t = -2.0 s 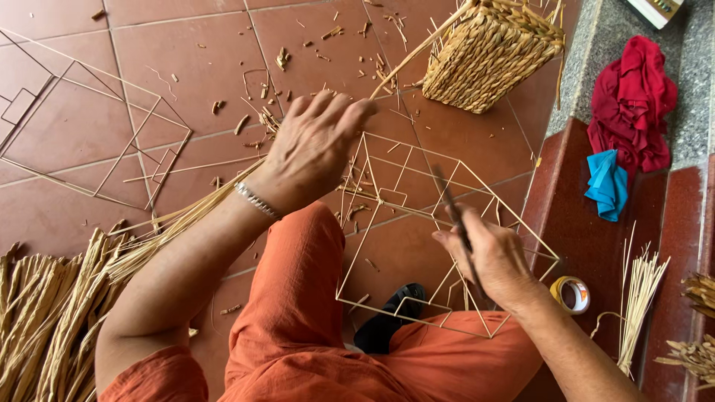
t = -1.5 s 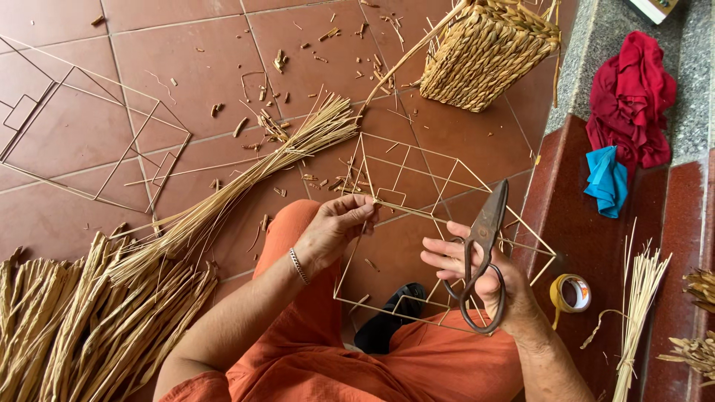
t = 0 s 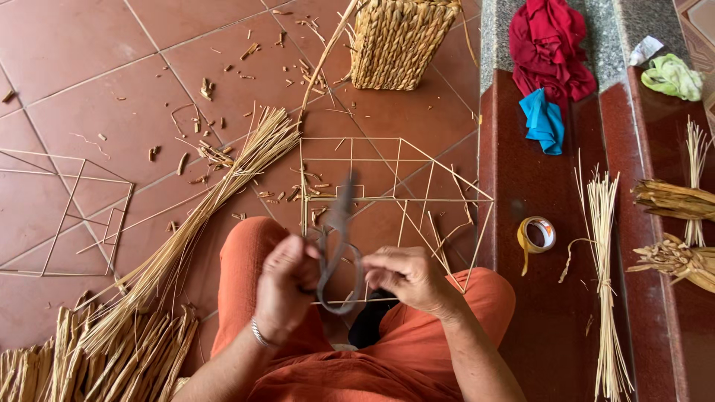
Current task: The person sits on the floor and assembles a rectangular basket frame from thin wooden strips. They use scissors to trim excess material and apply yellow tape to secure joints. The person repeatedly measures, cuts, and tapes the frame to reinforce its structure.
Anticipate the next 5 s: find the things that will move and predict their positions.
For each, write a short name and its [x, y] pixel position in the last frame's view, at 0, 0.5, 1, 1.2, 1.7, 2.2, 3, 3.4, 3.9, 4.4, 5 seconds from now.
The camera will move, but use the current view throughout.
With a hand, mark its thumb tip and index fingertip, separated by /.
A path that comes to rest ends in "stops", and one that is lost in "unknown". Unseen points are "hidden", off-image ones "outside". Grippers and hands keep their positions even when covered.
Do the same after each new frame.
large dark metal scissors: [338, 237] [351, 244] [349, 251] [361, 260] [358, 249] [365, 242] [404, 215] [396, 198] stops
left hand: [298, 242]/[312, 257] [311, 257]/[326, 283] [298, 260]/[299, 291] [318, 256]/[317, 286] [292, 202]/[294, 191] [306, 198]/[314, 188] [316, 200]/[313, 198] [313, 198]/[323, 196] [316, 195]/[318, 201] [321, 191]/[322, 190] [314, 207]/[316, 213]
right hand: [369, 275]/[358, 258] [392, 255]/[382, 284] [408, 248]/[376, 255] [391, 290]/[347, 257] [396, 256]/[343, 241] [379, 246]/[350, 230] [386, 228]/[405, 194] [381, 209]/[396, 184] stops

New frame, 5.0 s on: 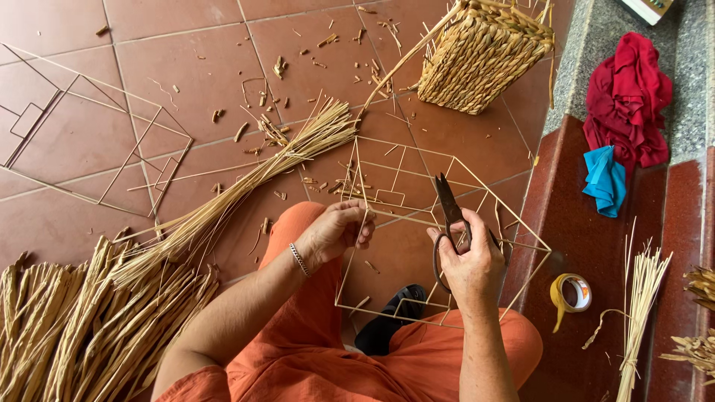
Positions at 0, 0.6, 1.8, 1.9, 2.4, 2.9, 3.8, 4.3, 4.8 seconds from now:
large dark metal scissors: [455, 223] [455, 223] [456, 220] [456, 220] [450, 222] [449, 222] [485, 248] [537, 242] [534, 262]
thin house-shaped basket frame: [431, 231] [431, 233] [430, 233] [429, 232] [428, 232] [424, 230] [425, 228] [429, 231] [462, 128]
left hand: [366, 209]/[366, 215] [366, 198]/[368, 226] [354, 200]/[341, 211] [354, 198]/[343, 209] [360, 227]/[349, 228] [365, 202]/[358, 199] [325, 164]/[306, 174] [355, 197]/[361, 194] [327, 174]/[340, 184]
right hand: [434, 231]/[461, 212] [434, 231]/[460, 212] [436, 230]/[465, 209] [438, 228]/[464, 207] [440, 234]/[459, 209] [431, 231]/[457, 211] [472, 241]/[481, 222] [534, 235]/[521, 231] [539, 255]/[519, 245]

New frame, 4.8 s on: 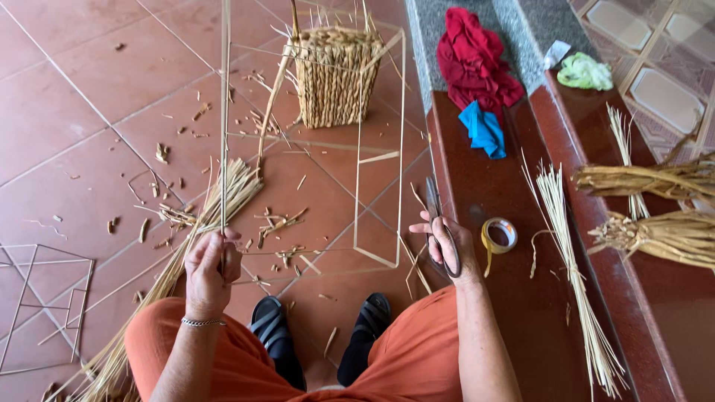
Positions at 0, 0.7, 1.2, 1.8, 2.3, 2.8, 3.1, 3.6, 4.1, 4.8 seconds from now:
large dark metal scissors: [439, 226] [461, 159] [357, 226] [322, 295] [345, 329] [377, 356] [374, 352] [364, 334] [370, 336] [365, 331]
thin house-shaped basket frame: [313, 145] [342, 199] [328, 197] [332, 208] [309, 203] [332, 211] stops
left hand: [215, 237]/[234, 239] [247, 246]/[247, 251] [284, 194]/[292, 178] [287, 253]/[295, 259] [307, 298]/[314, 298] [339, 309]/[346, 307] [339, 312]/[342, 309] [344, 316]/[341, 316] [347, 317]/[341, 319] [346, 320]/[340, 323]
right hand: [437, 219]/[424, 217] [431, 166]/[437, 138] [336, 214]/[342, 212] [307, 292]/[313, 281] [350, 338]/[322, 325] [372, 360]/[364, 352] [363, 351]/[359, 342] [352, 335]/[350, 317] [369, 332]/[353, 333] [359, 334]/[354, 332]

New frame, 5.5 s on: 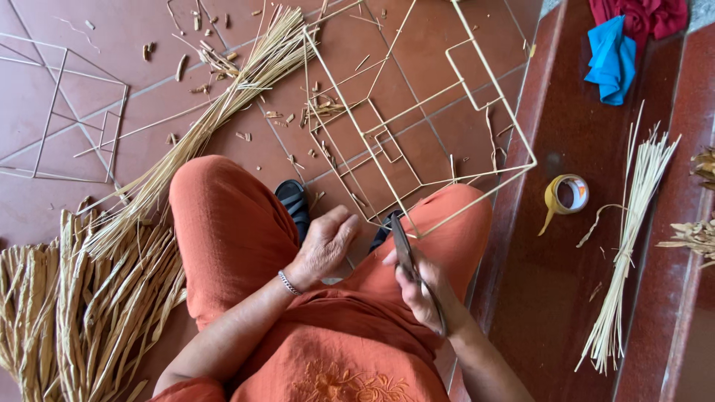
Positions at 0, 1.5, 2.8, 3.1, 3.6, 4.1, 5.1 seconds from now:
large dark metal scissors: [409, 262] [380, 263] [540, 306] stops
yellow tape roll with orange-and-white core: [566, 193] [566, 193] [566, 193] [564, 192] [562, 192] [563, 184] [390, 225]
left hand: [362, 225]/[357, 226] [369, 265]/[364, 277] [403, 193]/[421, 160] [414, 193]/[429, 171] [412, 189]/[431, 176] [475, 204]/[505, 154] [385, 238]/[391, 221]
right hand: [401, 289]/[388, 261] [434, 290]/[424, 315] [565, 241]/[569, 240] [551, 203]/[554, 195] [549, 204]/[548, 201] [579, 218]/[578, 195] [502, 235]/[493, 216]

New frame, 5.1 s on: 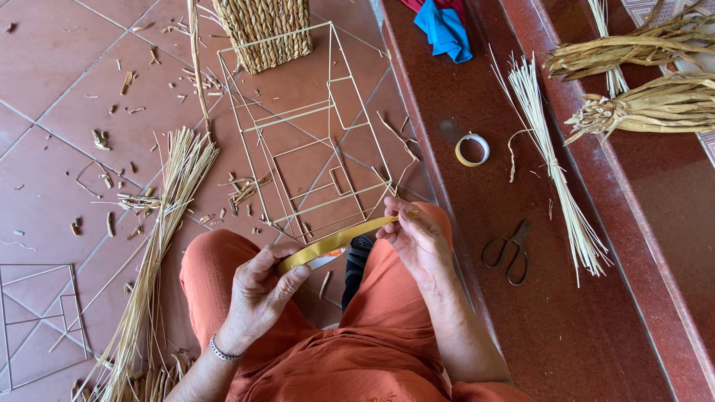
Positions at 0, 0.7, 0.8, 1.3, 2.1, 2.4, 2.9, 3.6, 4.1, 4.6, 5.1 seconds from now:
thin house-shaped basket frame: [311, 140] [311, 140] [311, 140] [311, 140] [309, 138] [310, 136] [309, 135] [311, 133] [304, 135] [296, 136] [308, 129]
yellow tape roll with orange-and-white core: [304, 259] [288, 268] [285, 266] [293, 261] [287, 255] [279, 257] [239, 252] [230, 241] [224, 233] [267, 228] [334, 206]
left hand: [303, 272]/[302, 255] [288, 281]/[285, 264] [285, 279]/[283, 263] [305, 270]/[304, 246] [295, 264]/[296, 242] [291, 263]/[292, 241] [266, 243]/[253, 246] [263, 234]/[267, 220] [293, 225]/[283, 224] [318, 226]/[319, 228] [390, 195]/[392, 177]
right hand: [406, 213]/[391, 203] [401, 211]/[397, 200] [401, 212]/[397, 199] [400, 180]/[405, 168] [393, 179]/[389, 177] [389, 182]/[383, 183] [392, 181]/[389, 184] [393, 174]/[385, 181] [359, 187]/[357, 181] [388, 146]/[395, 140] [403, 165]/[398, 169]

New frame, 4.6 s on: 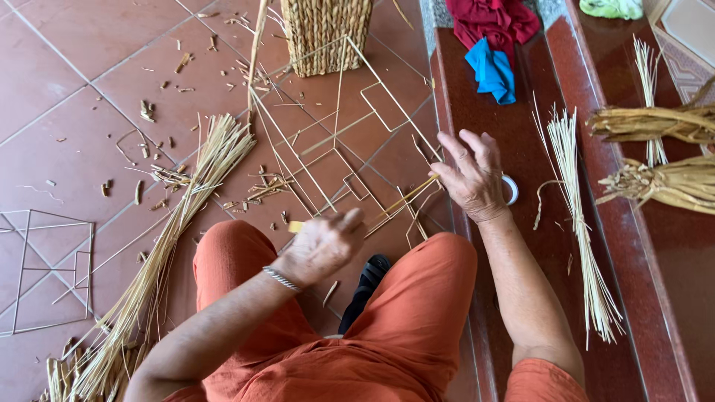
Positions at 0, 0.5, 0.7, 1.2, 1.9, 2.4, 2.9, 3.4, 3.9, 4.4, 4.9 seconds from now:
thin house-shaped basket frame: [341, 145] [356, 139] [360, 141] [363, 139] [368, 140] [371, 142] [373, 142] [373, 141] [375, 143] [354, 140] [351, 139]
yellow tape roll with orange-and-white core: [299, 228] [365, 220] [377, 226] [406, 242] [361, 198] [258, 181] [254, 166] [251, 152] [250, 175] [249, 199] [257, 199]
left hand: [348, 236]/[349, 238] [421, 219]/[427, 203] [408, 242]/[419, 206] [391, 276]/[398, 262] [359, 210]/[357, 206] [277, 187]/[280, 186] [282, 165]/[253, 161] [279, 157]/[261, 151] [288, 176]/[290, 171] [308, 213]/[309, 207] [313, 216]/[319, 206]
right hand: [429, 172]/[438, 167] [438, 193]/[431, 195] [426, 210]/[420, 208] [432, 201]/[425, 204] [449, 198]/[449, 194] [460, 193]/[461, 189] [462, 193]/[462, 191] [463, 192]/[462, 190] [465, 184]/[465, 179] [445, 150]/[451, 154] [421, 153]/[425, 148]

